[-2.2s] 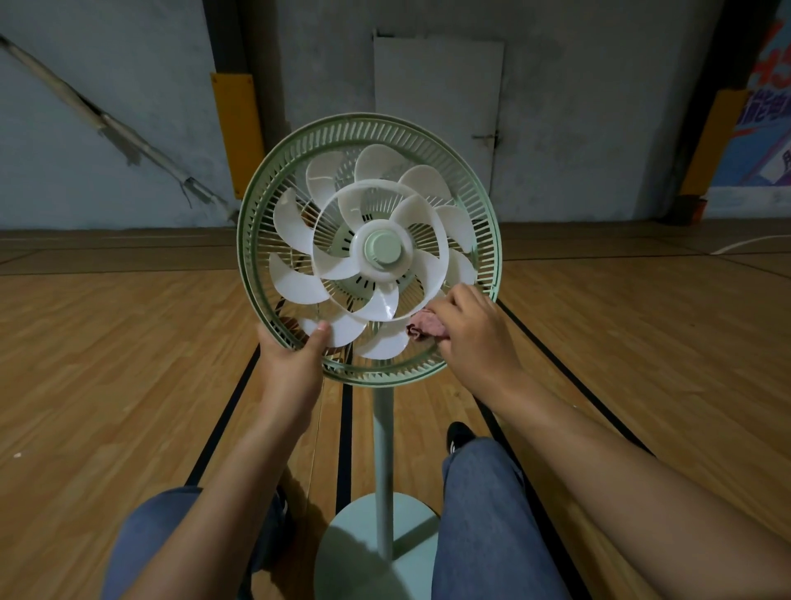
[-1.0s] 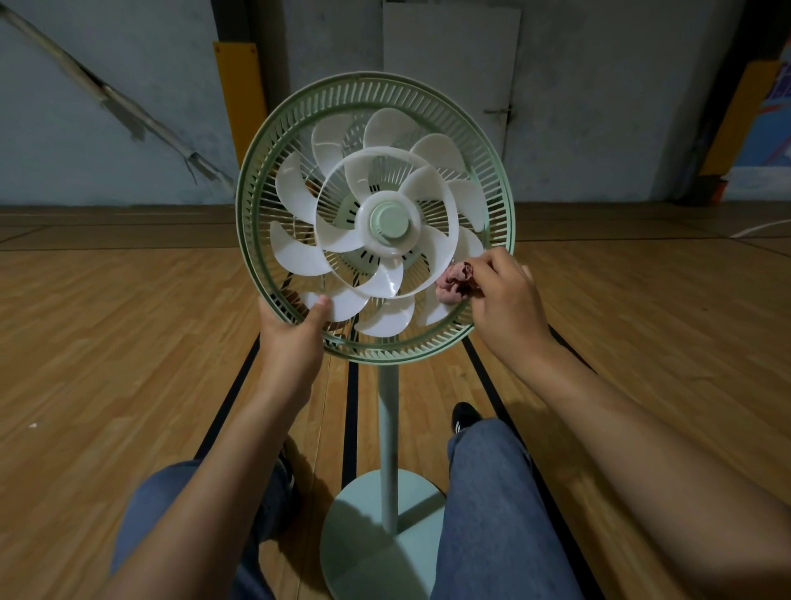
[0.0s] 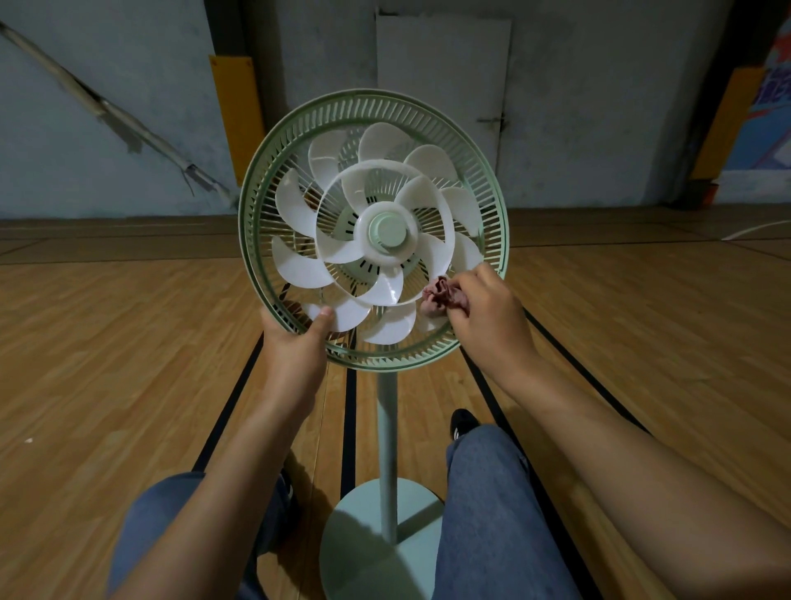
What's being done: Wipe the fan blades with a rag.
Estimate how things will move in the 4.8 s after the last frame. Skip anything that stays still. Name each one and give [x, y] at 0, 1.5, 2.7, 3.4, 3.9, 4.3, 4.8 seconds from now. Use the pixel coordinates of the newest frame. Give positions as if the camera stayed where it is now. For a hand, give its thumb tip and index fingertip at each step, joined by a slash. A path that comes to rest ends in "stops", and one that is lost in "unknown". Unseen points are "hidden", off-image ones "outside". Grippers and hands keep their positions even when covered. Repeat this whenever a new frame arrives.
pink rag: [442, 297] [384, 350] [422, 336] [427, 311] [446, 309] [452, 284] [433, 329]
left hand: [327, 308]/[294, 290] [347, 325]/[328, 320] [322, 311]/[316, 310] stops
right hand: [454, 304]/[452, 293] [407, 358]/[395, 333] [439, 341]/[426, 321] [443, 316]/[434, 303] [470, 316]/[455, 297] [484, 295]/[469, 282] [455, 333]/[442, 319]

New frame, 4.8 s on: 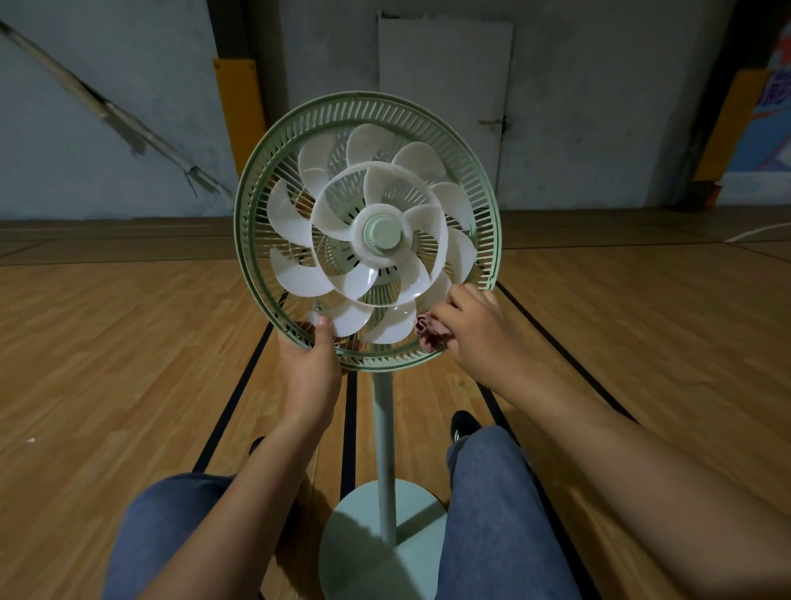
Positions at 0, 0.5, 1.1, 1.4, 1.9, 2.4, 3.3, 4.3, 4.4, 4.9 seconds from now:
pink rag: [431, 330] [455, 277] [413, 314] [387, 332] [385, 334] [383, 338] [397, 313] [445, 310] [450, 297] [454, 292]
mint green pedestal fan with white blades: [383, 234] [382, 232] [380, 231] [381, 235] [381, 234] [380, 238] [391, 225] [397, 222] [394, 223] [401, 224]
left hand: [323, 312]/[311, 308] [330, 320]/[316, 312] [350, 311]/[316, 300] [343, 323]/[321, 317] [341, 327]/[329, 325] [342, 330]/[331, 332] [349, 305]/[340, 304] stops
right hand: [453, 334]/[440, 321] [474, 288]/[469, 273] [423, 322]/[416, 300] [406, 341]/[393, 318] [407, 340]/[398, 324] [407, 342]/[399, 329] [404, 318]/[401, 303] [453, 311]/[447, 297] [464, 303]/[457, 284] [458, 293]/[459, 285]

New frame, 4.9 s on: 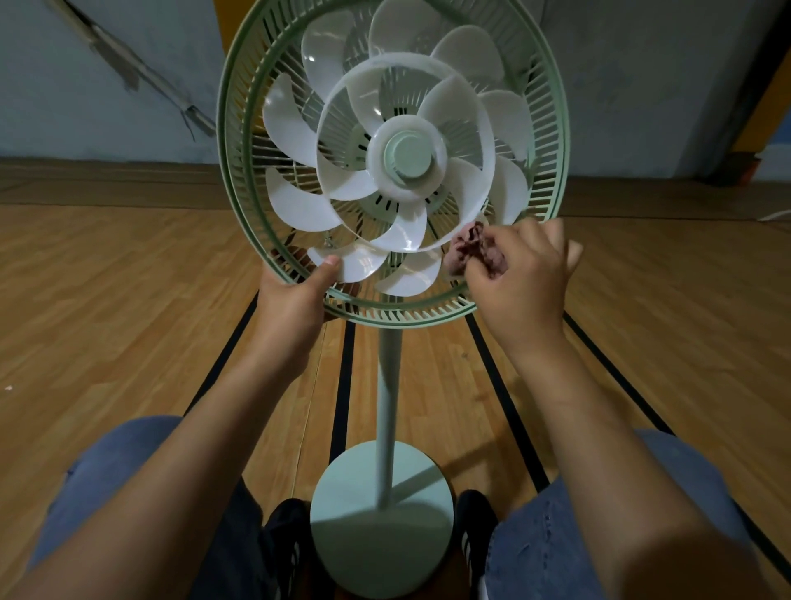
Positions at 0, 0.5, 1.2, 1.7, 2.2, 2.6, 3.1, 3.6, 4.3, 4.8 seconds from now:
pink rag: [473, 251] [488, 239] [454, 263] [459, 212] [415, 205] [434, 227] [418, 245] [407, 268] [420, 268] [424, 245]
mint green pedestal fan with white blades: [409, 156] [410, 158] [409, 157] [409, 158] [412, 154] [430, 165] [424, 166] [431, 197] [433, 189] [421, 167]
left hand: [335, 260]/[322, 257] [338, 263]/[328, 262] [331, 258]/[325, 259] [336, 265]/[331, 266] [311, 202]/[299, 196] [320, 223]/[298, 206] [319, 226]/[293, 214] [323, 238]/[281, 213] [320, 230]/[285, 207] [316, 228]/[286, 214]
right hand: [478, 253]/[481, 243] [498, 243]/[502, 228] [459, 268]/[463, 265] [461, 217]/[465, 215] [422, 213]/[420, 186] [441, 221]/[437, 195] [437, 254]/[420, 226] [424, 275]/[412, 250] [437, 279]/[429, 244] [446, 256]/[431, 220]

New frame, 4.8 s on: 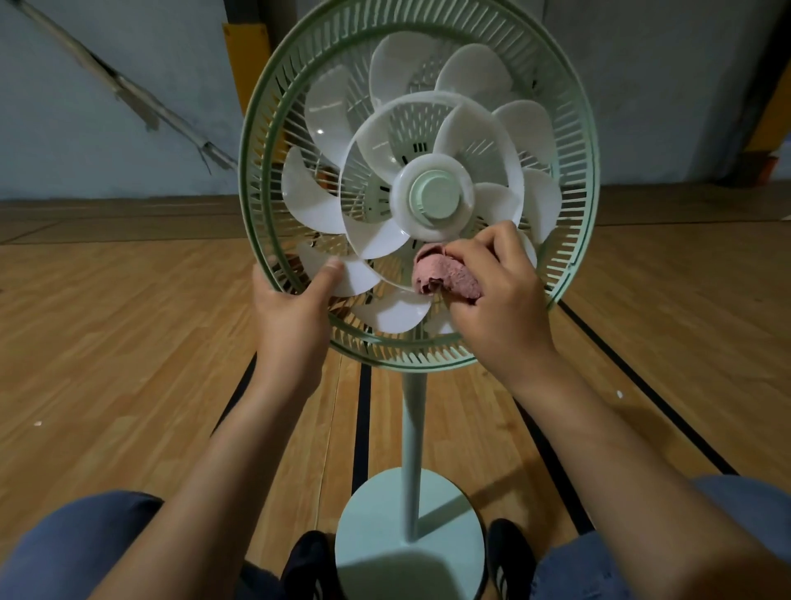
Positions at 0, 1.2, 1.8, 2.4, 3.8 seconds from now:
pink rag: [444, 273] [390, 285] [460, 274] [453, 293] [374, 252]
left hand: [334, 262]/[304, 249] [333, 270]/[297, 253] [326, 267]/[298, 252] [323, 266]/[291, 247] [348, 275]/[300, 247]
right hand: [467, 283]/[449, 249] [419, 298]/[390, 266] [495, 276]/[464, 245] [476, 291]/[455, 266] [378, 268]/[384, 236]

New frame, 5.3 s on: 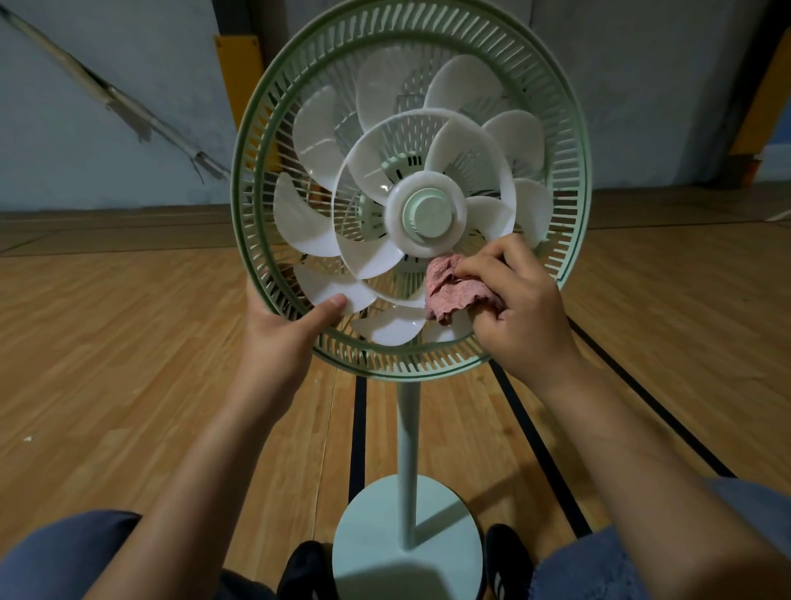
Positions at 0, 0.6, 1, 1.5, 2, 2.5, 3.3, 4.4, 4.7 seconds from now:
pink rag: [456, 289] [438, 295] [421, 302] [414, 303] [420, 309] [456, 298] [444, 299] [413, 311] [399, 303]
mint green pedestal fan with white blades: [428, 214] [431, 214] [429, 219] [428, 220] [435, 222] [433, 222] [431, 220] [447, 227] [438, 228]
right hand: [485, 292]/[461, 265] [459, 308]/[445, 277] [447, 308]/[427, 283] [431, 312]/[415, 277] [433, 310]/[413, 284] [467, 300]/[453, 274] [468, 307]/[446, 266] [411, 298]/[397, 315] [394, 284]/[368, 296]

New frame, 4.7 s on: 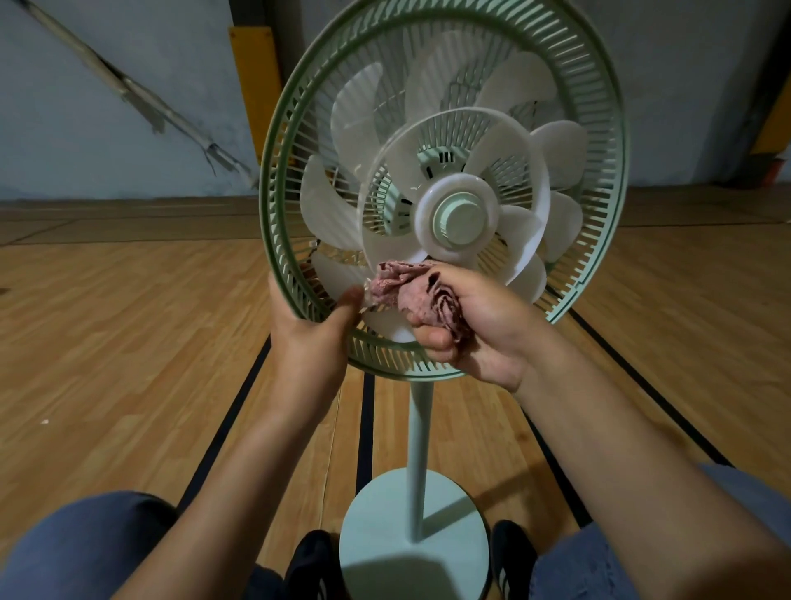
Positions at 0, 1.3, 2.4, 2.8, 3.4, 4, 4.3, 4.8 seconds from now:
pink rag: [418, 296] [417, 309] [458, 312] [400, 314] [436, 312] [410, 312] [457, 310] [506, 260]
right hand: [413, 276]/[387, 288] [412, 301]/[374, 292] [473, 314]/[460, 308] [405, 328]/[396, 295] [454, 321]/[419, 295] [433, 328]/[391, 292] [460, 312]/[433, 289] [509, 269]/[487, 238]

